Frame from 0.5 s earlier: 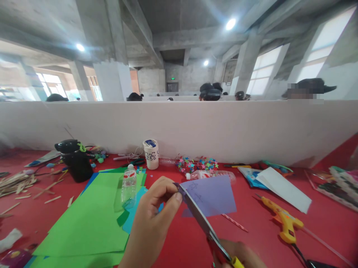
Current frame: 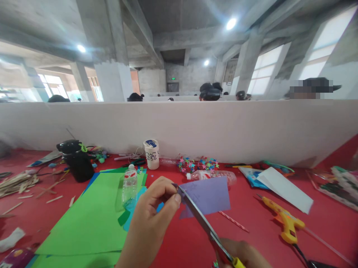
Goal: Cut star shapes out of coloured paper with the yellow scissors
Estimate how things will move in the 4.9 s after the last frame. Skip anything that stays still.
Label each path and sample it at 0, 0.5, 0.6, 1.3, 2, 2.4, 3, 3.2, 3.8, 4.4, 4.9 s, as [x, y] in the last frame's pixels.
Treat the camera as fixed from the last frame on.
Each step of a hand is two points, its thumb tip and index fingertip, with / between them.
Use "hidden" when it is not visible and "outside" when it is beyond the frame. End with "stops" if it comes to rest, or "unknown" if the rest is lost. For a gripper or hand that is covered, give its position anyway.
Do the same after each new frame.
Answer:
yellow-handled scissors: hidden [246, 224] [257, 218] [285, 230] [282, 231] [279, 230] [280, 229] [280, 228] [278, 234] [332, 248] [250, 215]
purple paper sheet: [205, 197] [202, 191] [210, 199] [228, 220] [231, 221] [229, 220] [229, 220] [229, 220] [234, 241] [242, 224] [210, 230]
small purple paper star: hidden [179, 189] [185, 193] [190, 224] hidden hidden hidden hidden hidden outside outside
left hand: [177, 194]/[176, 207] [180, 189]/[178, 199] [187, 196]/[184, 204] [193, 229]/[189, 231] outside outside/[215, 267] outside/[190, 228] [184, 240]/[187, 236] [236, 256]/[221, 240] [199, 201]/[211, 201] [208, 212]/[207, 205]

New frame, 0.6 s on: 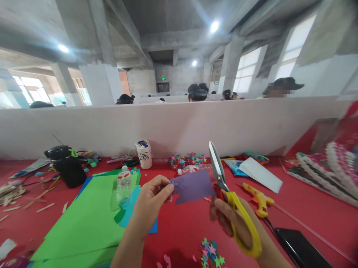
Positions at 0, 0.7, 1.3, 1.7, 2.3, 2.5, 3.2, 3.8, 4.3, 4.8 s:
yellow-handled scissors: [228, 197] [253, 206] [253, 207] [251, 207] [251, 206] [251, 206] [248, 210] [276, 209] [224, 195] [226, 191]
purple paper sheet: [193, 187] [211, 204] [214, 205] [213, 205] [213, 205] [212, 205] [214, 219] [217, 203] [193, 211] [194, 203]
small purple paper star: [172, 184] [178, 210] hidden hidden hidden hidden hidden [206, 252] stops
left hand: [173, 186]/[171, 193] [180, 214]/[178, 217] [204, 256]/[203, 263] [200, 248]/[203, 247] [178, 260]/[182, 217] [175, 227]/[178, 224] [213, 228]/[203, 219] [181, 187]/[193, 188] [191, 197]/[191, 192] [201, 204]/[200, 198]
right hand: [210, 196]/[216, 214] [229, 202]/[224, 201] stops

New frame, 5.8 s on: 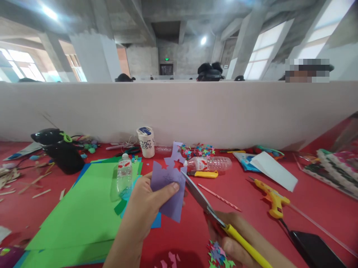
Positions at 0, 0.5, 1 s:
right hand: [223, 242]/[224, 245] [221, 241]/[226, 252] [219, 240]/[231, 248]

